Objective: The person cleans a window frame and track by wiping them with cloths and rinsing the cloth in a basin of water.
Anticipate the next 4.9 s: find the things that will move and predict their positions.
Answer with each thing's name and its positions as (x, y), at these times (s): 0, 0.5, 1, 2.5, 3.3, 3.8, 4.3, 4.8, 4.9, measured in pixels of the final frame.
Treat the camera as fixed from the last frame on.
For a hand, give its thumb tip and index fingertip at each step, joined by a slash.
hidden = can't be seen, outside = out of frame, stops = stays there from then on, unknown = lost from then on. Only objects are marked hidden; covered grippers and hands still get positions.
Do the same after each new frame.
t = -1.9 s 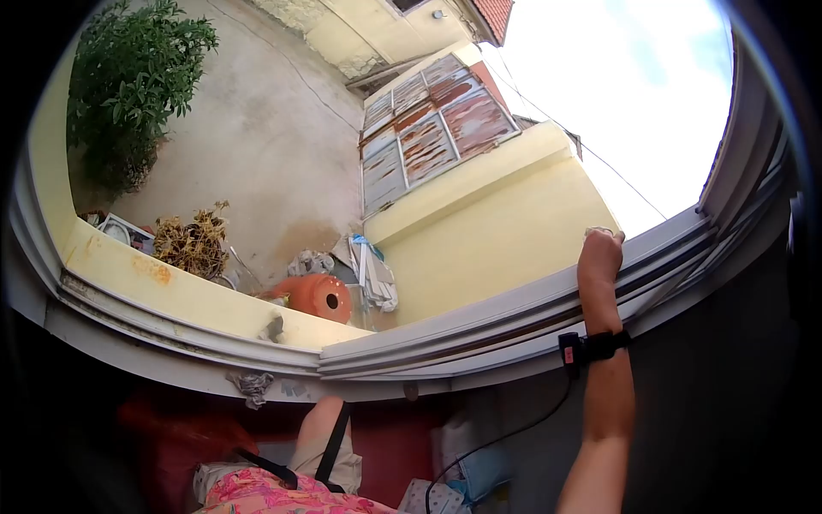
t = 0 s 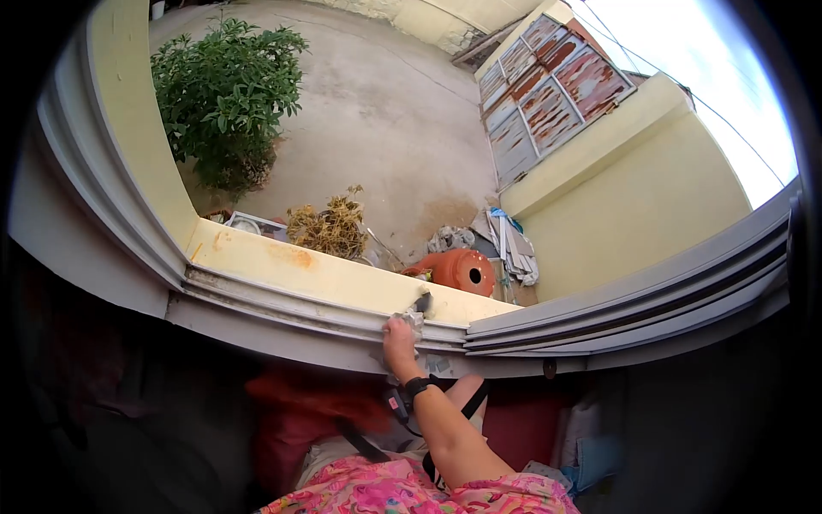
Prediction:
dirty grey wiping cloth: hidden (407, 326) (407, 326) (404, 325) (407, 325) (362, 319) (291, 344) (419, 368) (426, 371)
crumpled white cloth wad: hidden (84, 215) hidden hidden hidden hidden (293, 321) (417, 389) (422, 391)

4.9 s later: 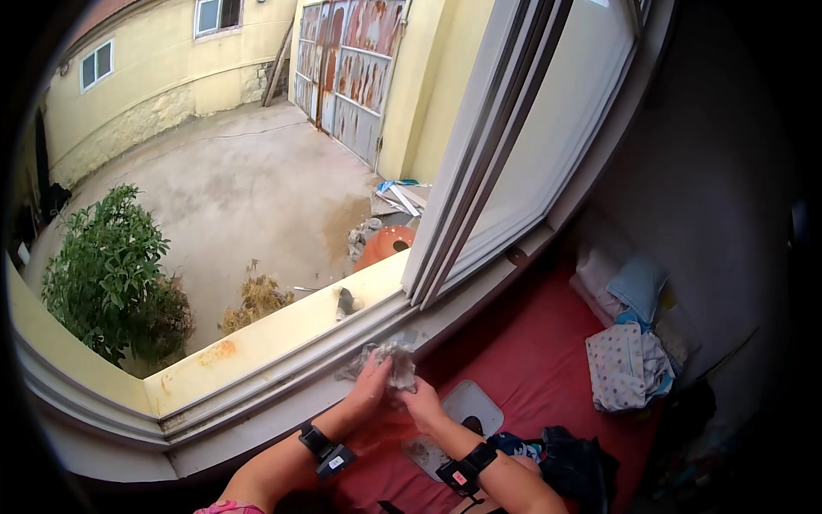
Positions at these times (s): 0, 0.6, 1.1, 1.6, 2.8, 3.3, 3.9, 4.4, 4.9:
dirty grey wiping cloth: (383, 355) (373, 286) (403, 294) (401, 297) (398, 289) (397, 298) (403, 292) (369, 323) (377, 327)
crumpled white cloth wad: (402, 374) (467, 365) (482, 358) (478, 357) (464, 355) (472, 356) (469, 364) stops
left hand: (387, 357)/(394, 349) (375, 288)/(369, 285) (413, 298)/(405, 299) (400, 300)/(396, 302) (393, 292)/(392, 291) (391, 304)/(390, 304) (400, 291)/(401, 290) (378, 299)/(381, 296) (397, 291)/(398, 289)
right hand: (391, 389)/(390, 379) (466, 371)/(464, 366) (479, 364)/(478, 362) (474, 363)/(473, 359) (460, 362)/(460, 358) (467, 362)/(468, 358) (465, 371)/(465, 366) (460, 370)/(461, 365) (458, 373)/(461, 368)

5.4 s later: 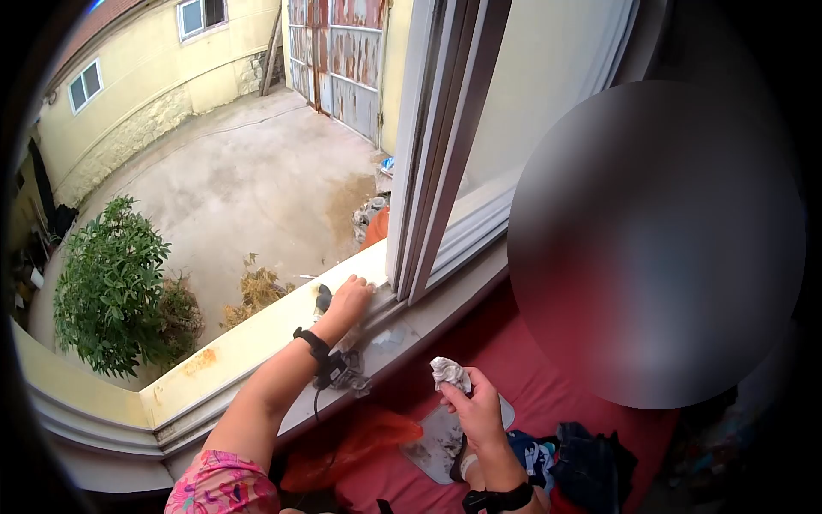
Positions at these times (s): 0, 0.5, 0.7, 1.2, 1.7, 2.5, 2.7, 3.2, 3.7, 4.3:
dirty grey wiping cloth: (356, 329) (368, 322) (362, 326) (363, 327) (329, 352) (282, 374) (321, 359) (256, 404) (205, 429) (183, 422)
crumpled white cloth wad: (450, 374) (458, 360) (452, 363) (443, 366) (430, 377) (416, 376) (424, 372) (398, 375) (390, 388) (390, 389)
left hand: (369, 292)/(369, 292) (382, 286)/(383, 287) (372, 292)/(373, 292) (383, 294)/(382, 294) (354, 319)/(357, 315) (303, 339)/(309, 336) (347, 321)/(349, 318) (272, 370)/(280, 363) (214, 406)/(220, 397) (215, 409)/(220, 403)
right hand: (443, 383)/(447, 376) (449, 368)/(453, 363) (445, 371)/(449, 366) (436, 378)/(440, 370) (422, 388)/(426, 381) (410, 386)/(411, 379) (416, 381)/(420, 374) (391, 386)/(394, 379) (385, 399)/(390, 392) (383, 399)/(388, 392)

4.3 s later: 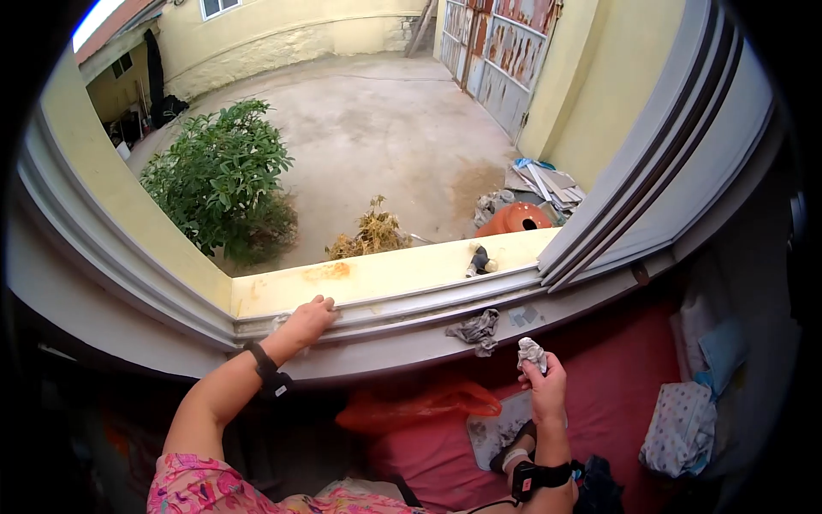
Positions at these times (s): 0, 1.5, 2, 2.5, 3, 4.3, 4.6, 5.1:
dirty grey wiping cloth: (283, 324) (487, 279) (470, 303) (482, 280) (483, 278) (480, 278) (479, 281) (428, 297)
crumpled white cloth wad: (532, 353) (583, 352) (577, 353) stops
left hand: (328, 322)/(334, 319) (539, 283)/(539, 282) (509, 271)/(505, 269) (534, 289)/(536, 287) (529, 290)/(532, 286) (528, 291)/(530, 290) (527, 290)/(527, 287) (473, 307)/(477, 302)
right hand: (523, 360)/(527, 356) (577, 358)/(580, 354) (570, 360)/(573, 355) (567, 362)/(570, 360) (577, 365)/(579, 363) (571, 361)/(574, 357) stops

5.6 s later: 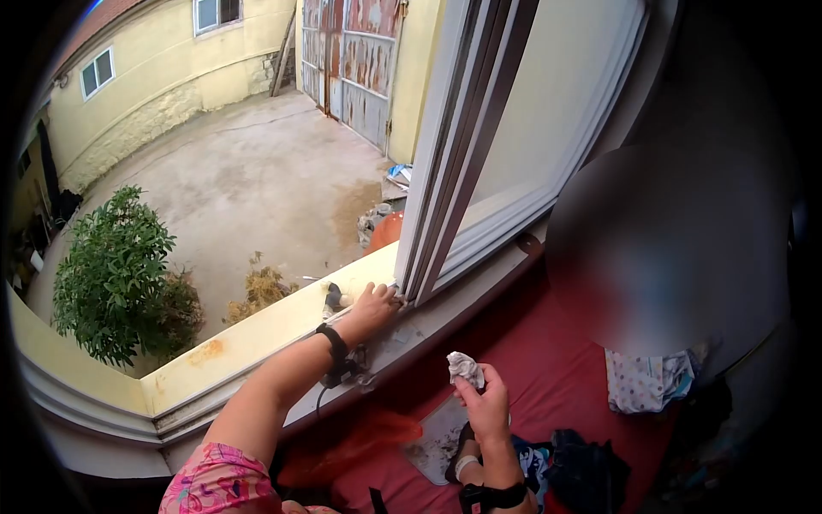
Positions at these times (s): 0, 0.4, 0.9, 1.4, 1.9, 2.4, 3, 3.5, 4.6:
dirty grey wiping cloth: (342, 315) (322, 338) (247, 384) (252, 368) (279, 360) (245, 383) (238, 387) (247, 385) (388, 290)
crumpled white cloth wad: (465, 369) (451, 363) (429, 363) (425, 372) (430, 370) (437, 364) (425, 364) (413, 367) (455, 368)
left hand: (390, 315)/(391, 312) (376, 325)/(374, 325) (292, 376)/(301, 367) (246, 377)/(257, 372) (274, 357)/(276, 357) (246, 366)/(242, 357) (224, 380)/(227, 377) (247, 394)/(242, 381) (389, 301)/(392, 297)
right hand: (458, 378)/(461, 371) (445, 372)/(448, 366) (422, 372)/(425, 367) (418, 381)/(422, 375) (423, 379)/(427, 374) (430, 373)/(434, 368) (418, 374)/(422, 368) (407, 376)/(413, 371) (450, 376)/(459, 369)

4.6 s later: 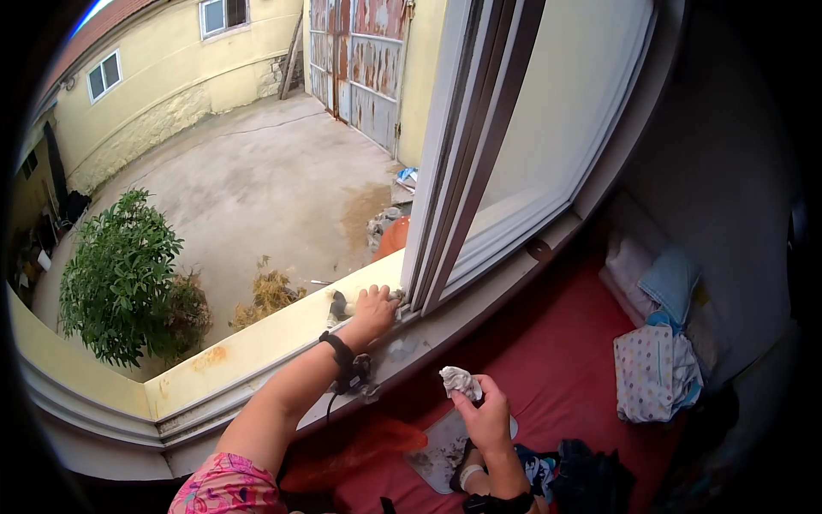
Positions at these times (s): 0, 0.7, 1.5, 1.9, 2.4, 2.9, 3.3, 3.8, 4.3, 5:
dirty grey wiping cloth: (394, 298) (298, 352) (212, 402) (275, 366) (200, 405) (185, 411) (173, 421) (175, 413) (178, 408) (189, 400)
crumpled white cloth wad: (460, 383) (420, 382) (402, 399) (396, 392) (380, 389) (384, 385) (377, 387) (380, 386) (379, 384) (376, 380)
left hand: (395, 310)/(398, 306) (297, 366)/(304, 359) (210, 408)/(213, 403) (291, 372)/(291, 368) (205, 413)/(205, 417) (176, 415)/(179, 414) (158, 422)/(161, 423) (178, 417)/(164, 419) (177, 417)/(171, 416) (182, 407)/(184, 407)
right hand: (455, 391)/(464, 383) (414, 390)/(417, 383) (396, 408)/(401, 402) (392, 402)/(397, 394) (377, 397)/(379, 393) (380, 394)/(384, 390) (374, 394)/(378, 389) (377, 394)/(381, 389) (376, 393)/(380, 388) (356, 387)/(355, 368)

